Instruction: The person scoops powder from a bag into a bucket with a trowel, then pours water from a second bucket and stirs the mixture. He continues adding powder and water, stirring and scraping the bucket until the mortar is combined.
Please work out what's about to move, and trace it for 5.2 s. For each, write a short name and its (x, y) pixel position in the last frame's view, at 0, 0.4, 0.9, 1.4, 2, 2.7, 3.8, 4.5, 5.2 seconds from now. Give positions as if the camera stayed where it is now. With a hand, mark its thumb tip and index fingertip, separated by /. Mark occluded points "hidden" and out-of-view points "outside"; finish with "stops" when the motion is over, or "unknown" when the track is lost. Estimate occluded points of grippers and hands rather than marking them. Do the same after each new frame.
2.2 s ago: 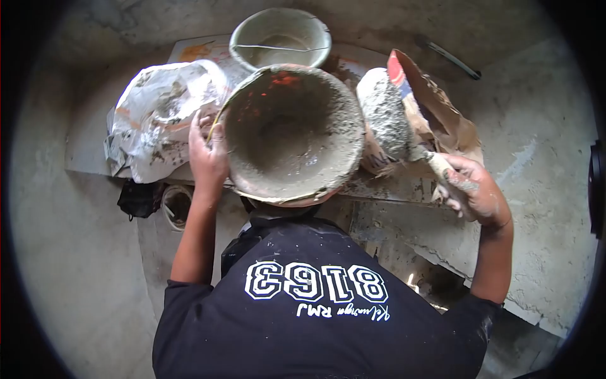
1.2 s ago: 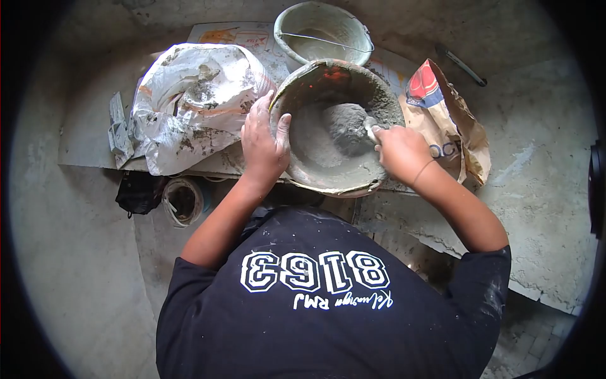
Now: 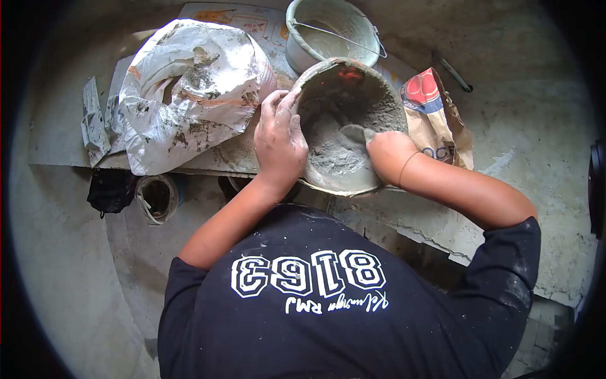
mortar-caked orange bucket: (347, 126) (347, 127) (356, 129) (356, 132) (355, 131) (350, 129) (352, 130) (353, 134) (365, 153)
wooden-handled trowel: (364, 137) (344, 163) (346, 145) (376, 148) (352, 157) (373, 135) (340, 128) (381, 144) (347, 172)
left hand: (298, 117)/(296, 92) (300, 111)/(301, 84) (302, 111)/(299, 82) (308, 99)/(289, 82) (312, 104)/(299, 95) (308, 104)/(297, 96) (313, 107)/(306, 98) (309, 122)/(306, 107) (344, 179)/(342, 158)
right hand: (379, 154)/(380, 152) (353, 168)/(345, 166) (364, 136)/(350, 145) (399, 161)/(386, 155) (370, 176)/(366, 171) (380, 157)/(384, 157) (356, 159)/(358, 153) (391, 179)/(393, 157) (358, 196)/(350, 166)

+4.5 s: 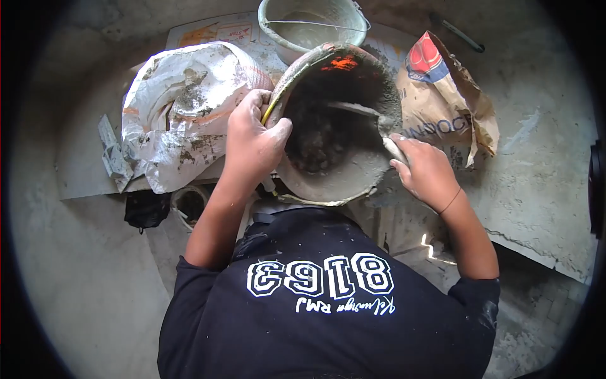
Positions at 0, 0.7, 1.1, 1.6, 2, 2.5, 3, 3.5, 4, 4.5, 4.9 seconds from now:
mortar-caked orange bucket: (333, 123) (350, 141) (319, 147) (294, 141) (297, 138) (349, 134) (353, 127) stops
wooden-handled trowel: (383, 125) (356, 157) (331, 170) (292, 123) (331, 133) (364, 126) (359, 102) stops
pale green water bucket: (312, 21) (312, 21) (312, 21) (312, 21) (312, 21) (312, 21) (312, 21) (309, 16) (324, 8) (334, 32) (338, 37)
left hand: (285, 120)/(281, 106) (335, 171)/(327, 150) (260, 157)/(250, 136) (236, 152)/(225, 130) (242, 156)/(239, 130) (291, 145)/(287, 132) (274, 85)/(257, 80) (272, 5)/(270, 17) outside (285, 24)/(265, 7) (296, 33)/(274, 11)
right hand: (397, 162)/(395, 138) (370, 183)/(359, 152) (345, 206)/(344, 197) (323, 156)/(319, 148) (369, 160)/(364, 151) (409, 145)/(402, 139) (379, 15)/(381, 10) (352, 4)/(356, 11) (379, 2)/outside (391, 23)/(400, 15) (396, 31)/(405, 23)

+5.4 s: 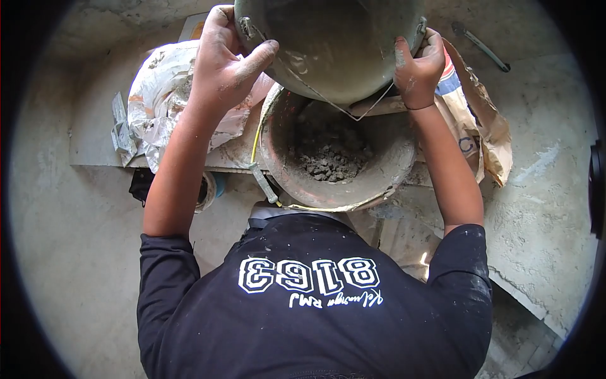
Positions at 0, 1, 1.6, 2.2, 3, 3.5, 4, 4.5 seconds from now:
mortar-caked orange bucket: (337, 140) (337, 140) (326, 134) (327, 145) (350, 151) (352, 159) (339, 146) (335, 135)
wooden-handled trowel: (362, 108) (362, 108) (353, 105) (359, 171) (344, 161) (382, 131) (369, 189) (345, 171)
pale green water bucket: (329, 44) (296, 25) (295, 35) stops
left hand: (270, 38)/(253, 13) (255, 29)/(252, 32) (281, 128)/(282, 112) (286, 146)/(284, 135) (295, 140)/(296, 124) (299, 153)/(300, 138) (316, 147)/(314, 134) (299, 112)/(295, 99)
right hand: (398, 36)/(411, 28) (354, 9)/(359, 11) (367, 122)/(374, 121) (359, 191)/(375, 185) (363, 191)/(360, 177) (395, 157)/(394, 148) (373, 211)/(373, 187) (342, 204)/(348, 181)

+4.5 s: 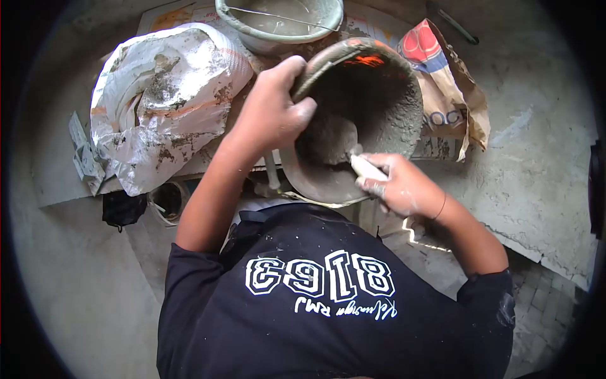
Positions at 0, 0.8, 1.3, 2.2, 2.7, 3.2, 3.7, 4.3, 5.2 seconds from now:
mortar-caked orange bucket: (350, 121) (351, 118) (336, 115) (333, 114) (345, 125) (348, 128) (339, 123) (336, 123) (332, 123)
wooden-handled trowel: (355, 156) (343, 134) (382, 114) (379, 115) (359, 153) (347, 155) (332, 121) (361, 116) (366, 101)
left hand: (309, 99)/(302, 85) (305, 99)/(304, 85) (278, 101)/(276, 89) (273, 104)/(271, 91) (281, 104)/(279, 96) (289, 94)/(285, 85) (293, 82)/(281, 70) (285, 126)/(262, 101) (265, 115)/(231, 99)
right hand: (361, 191)/(358, 165) (363, 160)/(362, 142) (416, 151)/(409, 135) (407, 137)/(409, 135) (377, 165)/(378, 160) (354, 170)/(354, 154) (342, 122)/(332, 129) (386, 141)/(378, 131) (393, 139)/(390, 122)

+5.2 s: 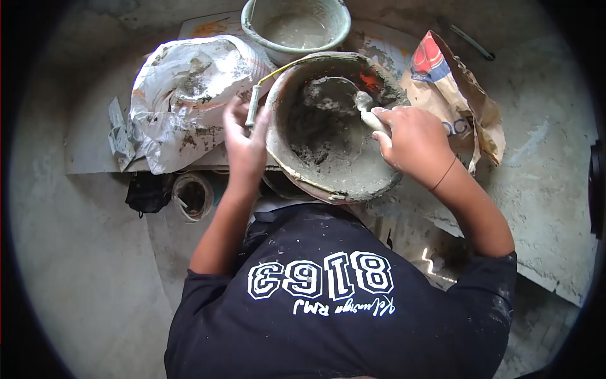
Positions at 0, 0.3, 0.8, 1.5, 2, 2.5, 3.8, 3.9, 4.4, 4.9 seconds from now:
mortar-caked orange bucket: (337, 127) (338, 128) (340, 128) (344, 126) (350, 126) (352, 126) (342, 125) stops
wooden-handled trowel: (363, 103) (369, 113) (389, 135) (391, 111) (429, 149) (454, 150) (398, 176) (401, 182) (441, 174) (409, 176)
left hand: (269, 109)/(246, 97) (286, 120)/(252, 106) (282, 123)/(251, 100) (288, 123)/(258, 100) (287, 122)/(257, 101) (286, 121)/(256, 100) (279, 103)/(253, 92) stops
right hand: (385, 136)/(383, 121) (403, 139)/(401, 128) (419, 154)/(418, 154) (417, 136)/(415, 135) (442, 194)/(445, 175) (458, 193)/(464, 173) (404, 189)/(407, 182) (405, 191)/(408, 185) (429, 206)/(434, 200) (418, 194)/(419, 195)

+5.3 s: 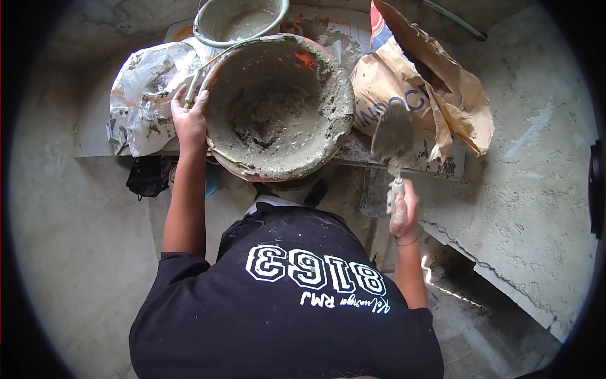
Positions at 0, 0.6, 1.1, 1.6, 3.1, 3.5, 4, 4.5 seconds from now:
mortar-caked orange bucket: (276, 107) (270, 107) (254, 105) (238, 105) (246, 102) (250, 103) (254, 104) (246, 100)
wooden-handled trowel: (394, 159) (316, 145) (276, 134) (287, 90) (269, 95) (267, 114) (244, 113) (252, 116)
right hand: (393, 192)/(391, 189) (331, 196)/(341, 169) (291, 153)/(305, 149) (299, 116)/(304, 116) (282, 105)/(286, 97) (288, 132)/(293, 128) (277, 116)/(267, 106) (279, 99)/(269, 99)

